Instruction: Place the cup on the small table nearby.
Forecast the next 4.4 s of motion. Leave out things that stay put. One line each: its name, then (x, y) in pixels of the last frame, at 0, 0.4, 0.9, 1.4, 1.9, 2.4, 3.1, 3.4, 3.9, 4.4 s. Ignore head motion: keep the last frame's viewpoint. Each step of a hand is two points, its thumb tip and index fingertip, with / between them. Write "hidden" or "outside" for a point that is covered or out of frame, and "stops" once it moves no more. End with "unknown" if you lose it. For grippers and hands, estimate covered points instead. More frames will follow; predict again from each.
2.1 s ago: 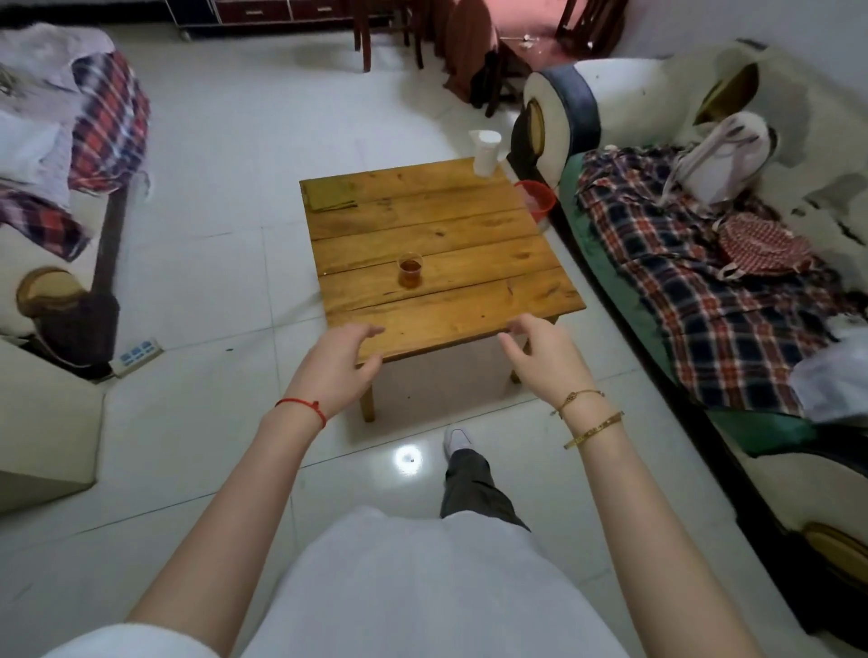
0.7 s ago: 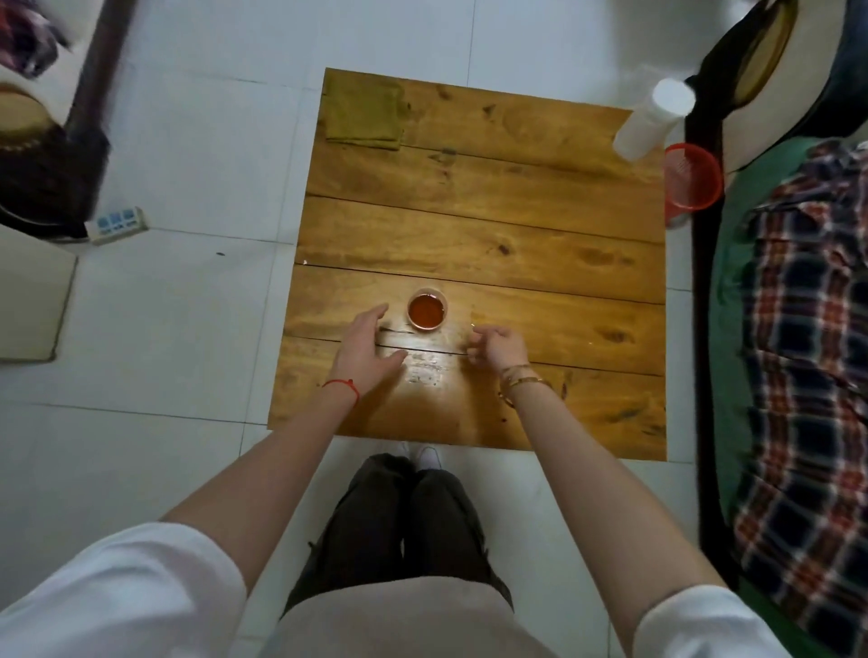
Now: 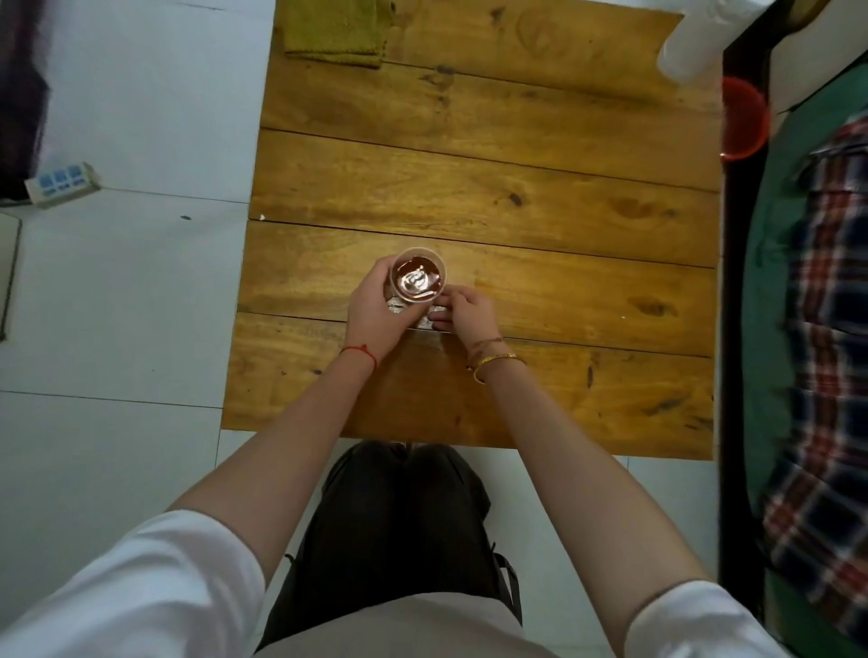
clear plastic cup of tea: (416, 277) (404, 278) (335, 313) (25, 581) outside hidden hidden hidden hidden outside
left hand: (434, 300)/(411, 263) (423, 311)/(396, 257) (372, 413)/(304, 252) outside unknown
right hand: (454, 299)/(435, 295) (446, 298)/(424, 296) (433, 347)/(391, 358) (300, 511)/(220, 573) outside unknown

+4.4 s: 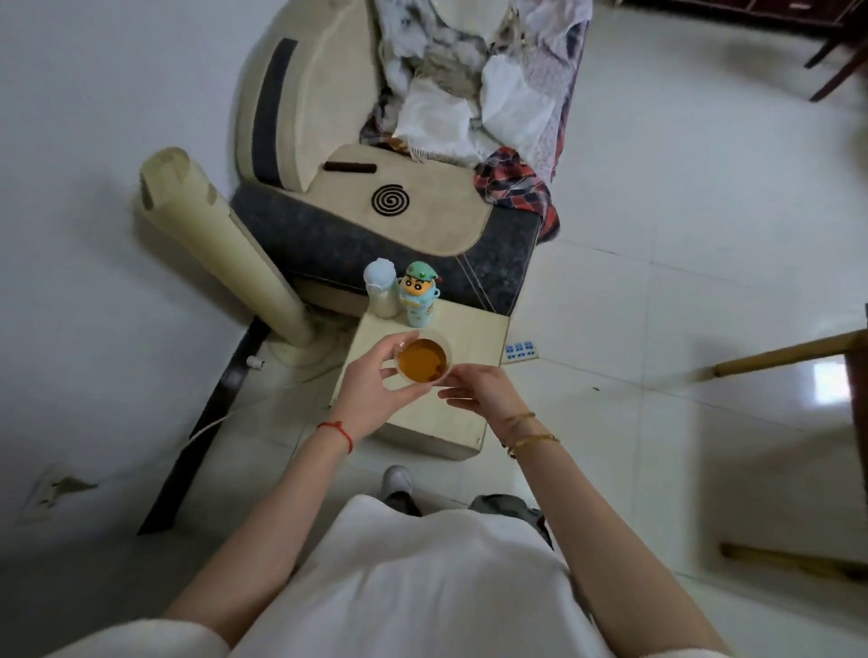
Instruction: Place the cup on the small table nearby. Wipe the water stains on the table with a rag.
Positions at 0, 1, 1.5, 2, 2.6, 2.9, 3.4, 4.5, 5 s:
clear plastic cup of tea: (422, 358) (428, 342) (423, 362) (421, 365) (420, 358) (420, 358) hidden hidden hidden
left hand: (431, 385)/(420, 334) (434, 359)/(430, 327) (431, 372)/(424, 350) (424, 379)/(415, 349) (401, 352)/(406, 327) (423, 336)/(433, 304) (492, 365)/(513, 333) outside outside
right hand: (457, 369)/(437, 375) (450, 368)/(439, 359) (441, 384)/(433, 375) (439, 386)/(434, 375) (474, 358)/(486, 341) (511, 359)/(529, 336) (614, 438)/(639, 419) outside outside

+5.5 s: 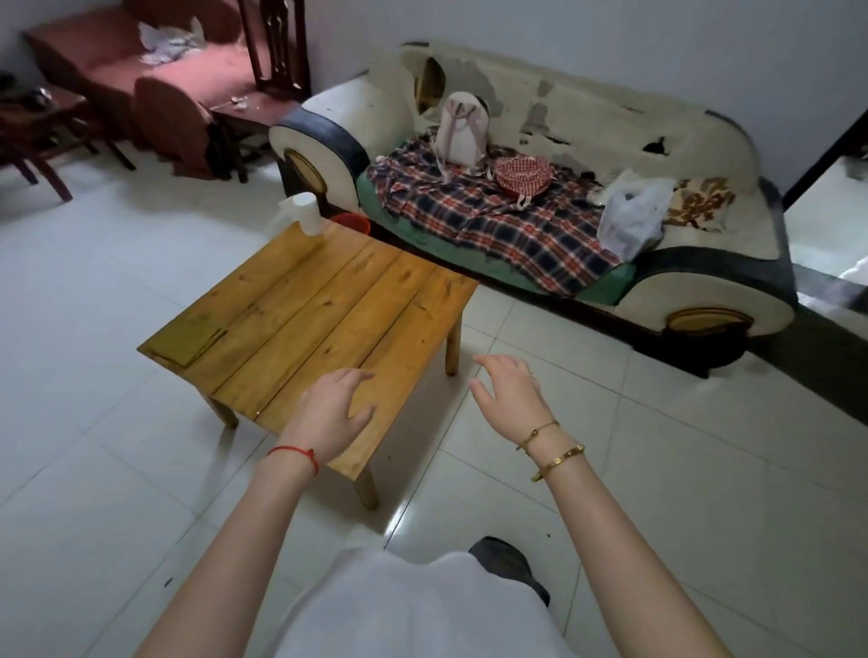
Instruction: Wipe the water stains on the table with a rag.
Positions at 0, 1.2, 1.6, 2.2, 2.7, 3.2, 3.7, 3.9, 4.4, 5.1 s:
olive-yellow rag: (183, 341) (183, 341) (183, 341) (183, 341) (183, 341) (186, 338) (204, 327) (224, 315) (316, 277) (399, 302)
left hand: (376, 402)/(372, 370) (383, 305)/(357, 298) (338, 299)/(313, 294) (222, 294)/(218, 298) (179, 344)/(177, 350) (184, 354)/(172, 369) (188, 333)/(188, 332) (213, 321)/(208, 320) (292, 308)/(267, 309) (370, 351)/(348, 347)
right hand: (472, 375)/(474, 354) (415, 244)/(400, 242) (369, 243)/(357, 243) (264, 240)/(269, 250) (224, 297)/(230, 303) (209, 325)/(219, 325) (215, 308)/(220, 317) (237, 299)/(231, 303) (314, 264)/(316, 272) (416, 309)/(411, 311)

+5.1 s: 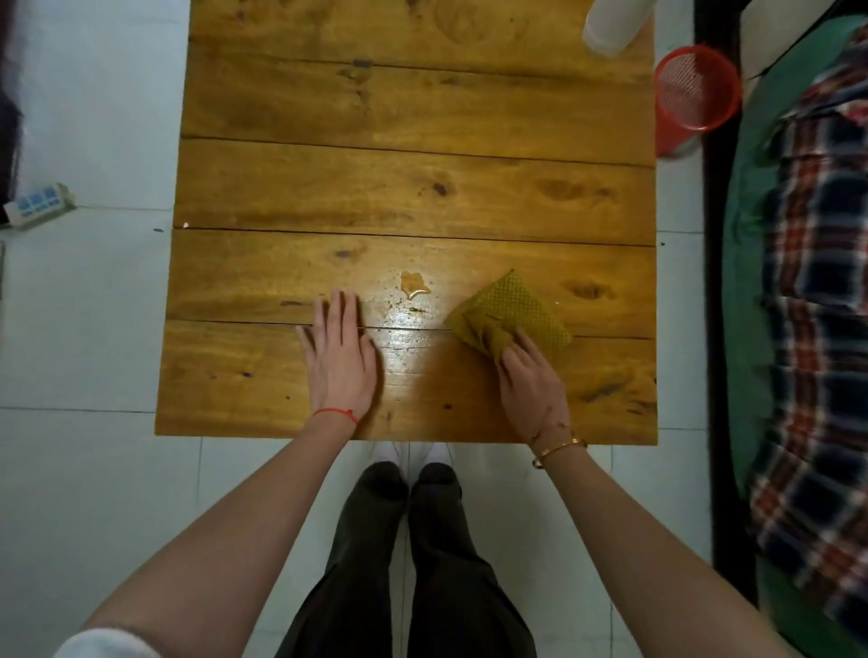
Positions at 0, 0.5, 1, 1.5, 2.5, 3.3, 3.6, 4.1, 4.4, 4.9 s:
olive-yellow rag: (507, 320) (501, 328) (482, 314) (474, 308) (419, 284) (469, 253) (370, 283) (408, 326) (427, 316) (399, 230)
left hand: (360, 336)/(347, 292) (343, 325)/(323, 284) (339, 323)/(320, 282) (341, 324)/(321, 282) (335, 325)/(319, 283) (337, 325)/(320, 282) (329, 324)/(304, 284) (298, 315)/(281, 271) (311, 287)/(300, 242) (323, 257)/(317, 216)
right hand: (502, 366)/(497, 354) (471, 330)/(488, 292) (448, 329)/(454, 286) (441, 321)/(473, 274) (395, 293)/(409, 251) (443, 239)/(478, 212) (340, 289)/(354, 249) (377, 326)/(402, 289) (404, 325)/(420, 285) (369, 238)/(380, 198)

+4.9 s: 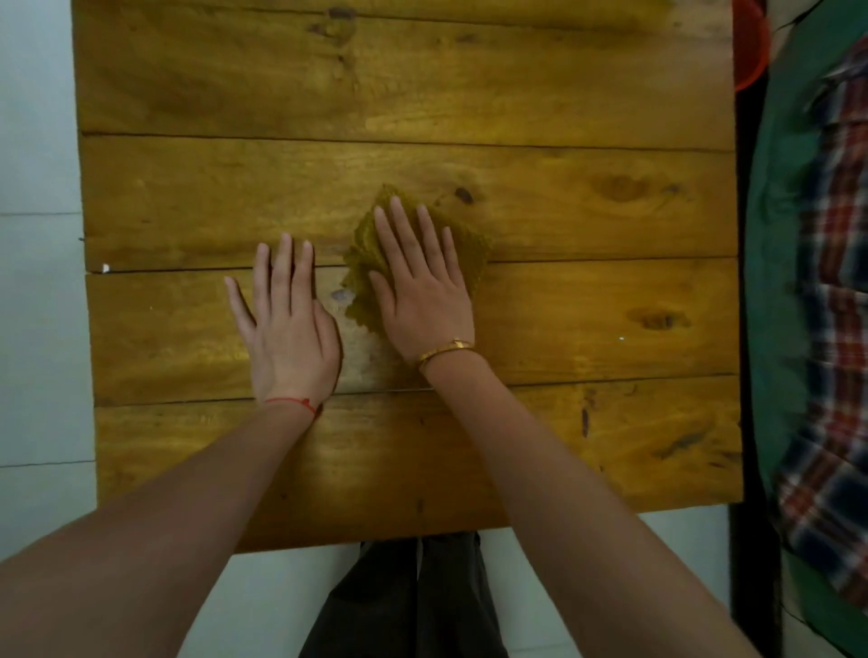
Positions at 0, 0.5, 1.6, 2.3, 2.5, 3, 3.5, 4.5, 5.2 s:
olive-yellow rag: (414, 258) (388, 192) (537, 258) (545, 355) (404, 363) (500, 234) (484, 161) (437, 239) (385, 404)
left hand: (312, 302)/(299, 245) (312, 303)/(299, 244) (314, 305)/(291, 245) (314, 370)/(296, 316) (309, 346)/(292, 290) (322, 279)/(306, 222) (324, 279)/(308, 225) (307, 269)/(294, 219) (267, 357)/(250, 299)
right hand: (375, 272)/(385, 215) (350, 198)/(364, 139) (499, 250)/(537, 209) (506, 351)/(543, 306) (366, 376)/(379, 318) (458, 225)/(492, 176) (446, 150)/(484, 102) (407, 259)/(421, 202) (347, 426)/(345, 368)

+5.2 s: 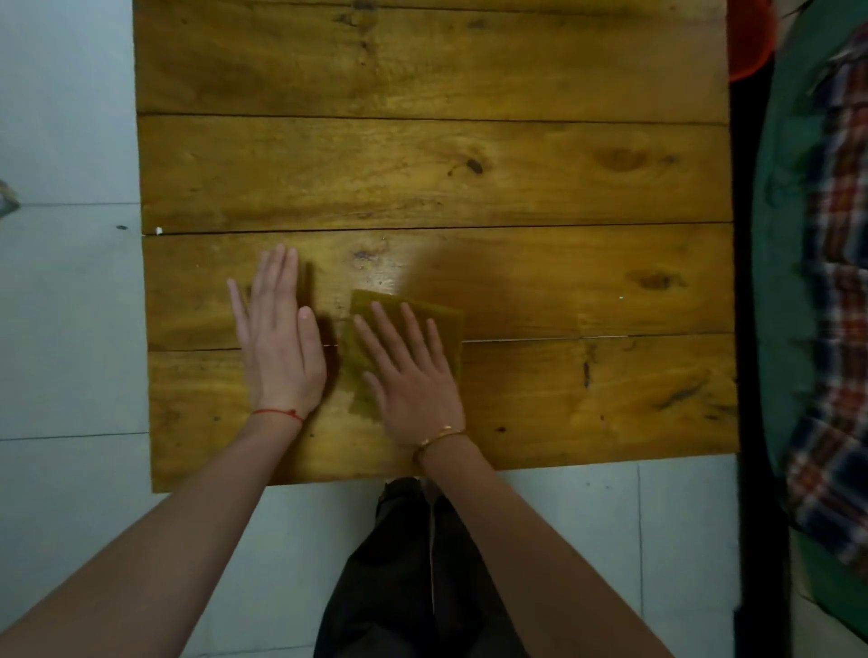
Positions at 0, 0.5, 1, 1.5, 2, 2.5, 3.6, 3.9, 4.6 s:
olive-yellow rag: (403, 353) (455, 306) (454, 188) (460, 129) (496, 330) (453, 288) (441, 373) (447, 376) (452, 346)
left hand: (301, 299)/(286, 251) (350, 292)/(339, 245) (350, 274)/(337, 222) (350, 274)/(339, 222) (351, 271)/(342, 221) (356, 343)/(345, 298) (412, 376)/(388, 381) (417, 386)/(397, 389) (412, 343)/(385, 322)
right hand: (369, 372)/(367, 320) (421, 319)/(433, 269) (417, 199)/(431, 149) (423, 138)/(437, 88) (459, 351)/(463, 301) (418, 289)/(435, 240) (480, 374)/(489, 375) (484, 378)/(495, 371) (504, 317)/(496, 315)

